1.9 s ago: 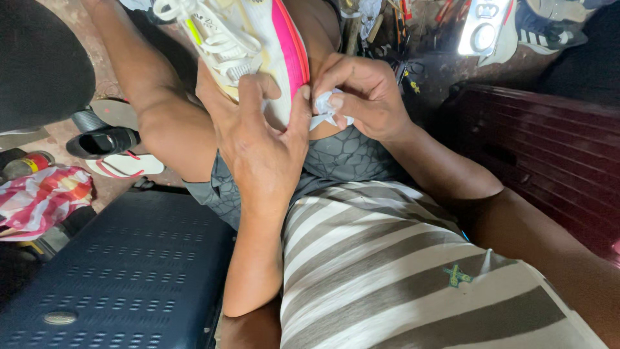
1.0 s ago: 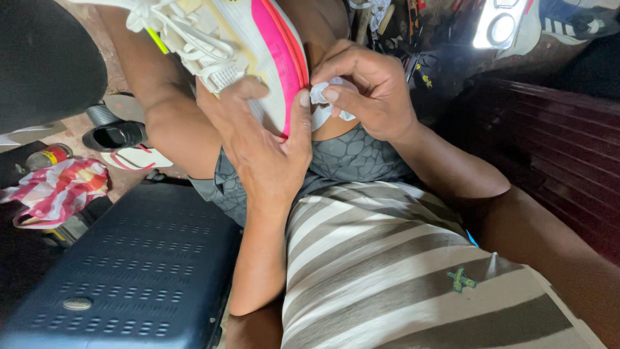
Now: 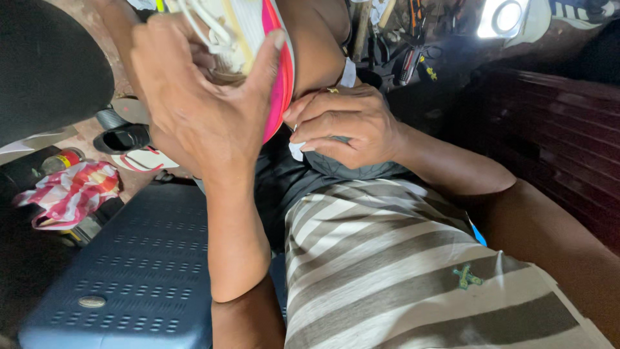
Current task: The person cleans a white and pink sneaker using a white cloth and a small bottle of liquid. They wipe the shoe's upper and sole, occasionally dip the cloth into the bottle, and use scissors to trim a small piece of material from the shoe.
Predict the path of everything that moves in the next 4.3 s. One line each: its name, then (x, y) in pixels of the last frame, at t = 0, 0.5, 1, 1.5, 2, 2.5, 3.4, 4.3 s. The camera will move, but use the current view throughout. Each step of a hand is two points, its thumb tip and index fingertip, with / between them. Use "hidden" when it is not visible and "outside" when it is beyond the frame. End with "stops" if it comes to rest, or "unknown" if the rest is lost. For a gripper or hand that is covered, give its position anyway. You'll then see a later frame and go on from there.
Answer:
white and pink sneaker: (242, 44) (243, 45) (243, 52) (202, 56) (198, 59) (214, 71) (231, 90) (219, 104)
small white cloth: (297, 149) (301, 140) (305, 171) (322, 134) (337, 139) (341, 138) (346, 156) (363, 76)
left hand: (273, 48)/(200, 44) (254, 59)/(230, 45) (218, 56)/(206, 77) (243, 91)/(208, 63) (279, 97)/(255, 55) (259, 86)/(261, 47) (306, 116)/(311, 91) (299, 104)/(299, 104)
right hand: (299, 145)/(299, 136) (304, 137)/(304, 128) (319, 176)/(319, 171) (325, 123)/(322, 123) (322, 120)/(328, 117) (332, 125)/(339, 119) (348, 144)/(351, 144) (360, 72)/(360, 62)

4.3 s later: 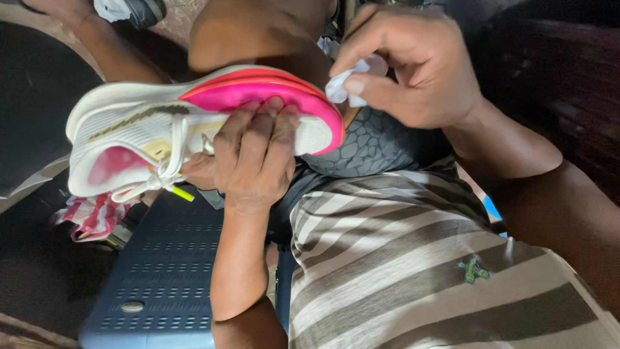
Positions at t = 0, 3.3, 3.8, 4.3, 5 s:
white and pink sneaker: (203, 128) (187, 93) (186, 96) (187, 98) (191, 93)
left hand: (287, 115)/(287, 116) (288, 107)/(295, 93) stops
right hand: (346, 81)/(344, 70) (292, 45)/(271, 23) unknown

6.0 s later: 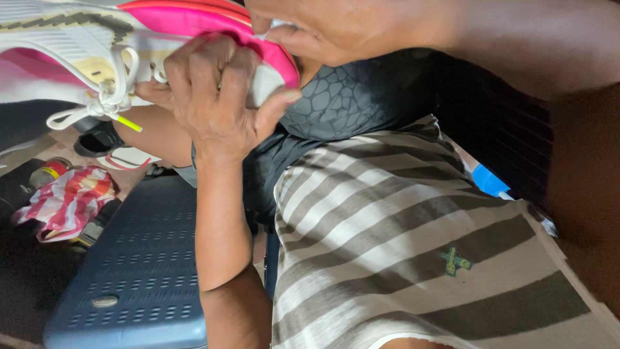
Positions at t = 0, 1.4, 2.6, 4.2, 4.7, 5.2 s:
white and pink sneaker: (136, 53) (149, 64) (160, 63) (140, 73) (138, 69) (147, 63)
small white cloth: (274, 28) (306, 54) (309, 50) (297, 25) (300, 26) (304, 28)
left hand: (285, 80)/(252, 53) (261, 76)/(258, 68) (304, 104)/(270, 59) (292, 96)/(249, 35) (300, 91)/(232, 20) (300, 92)/(257, 32)
right hand: (276, 47)/(269, 23) (289, 70)/(288, 56) (300, 67)/(296, 55) (288, 46)/(280, 25) (285, 15)/outside (293, 54)/(292, 45)

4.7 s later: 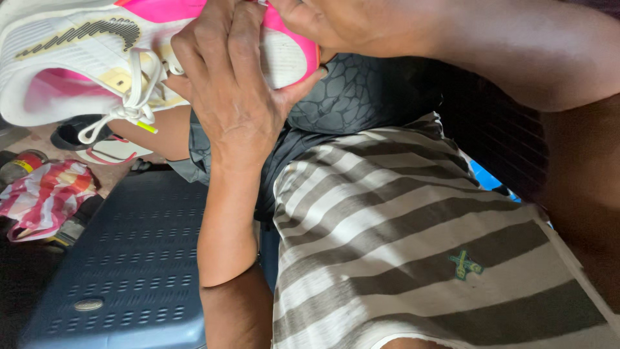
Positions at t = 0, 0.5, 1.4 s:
small white cloth: (315, 19) (320, 20) (294, 1)
left hand: (310, 84)/(250, 7) (311, 85)/(274, 21) (313, 82)/(272, 12)
right hand: (301, 6)/outside (308, 46)/(306, 37) (311, 30)/(322, 10)

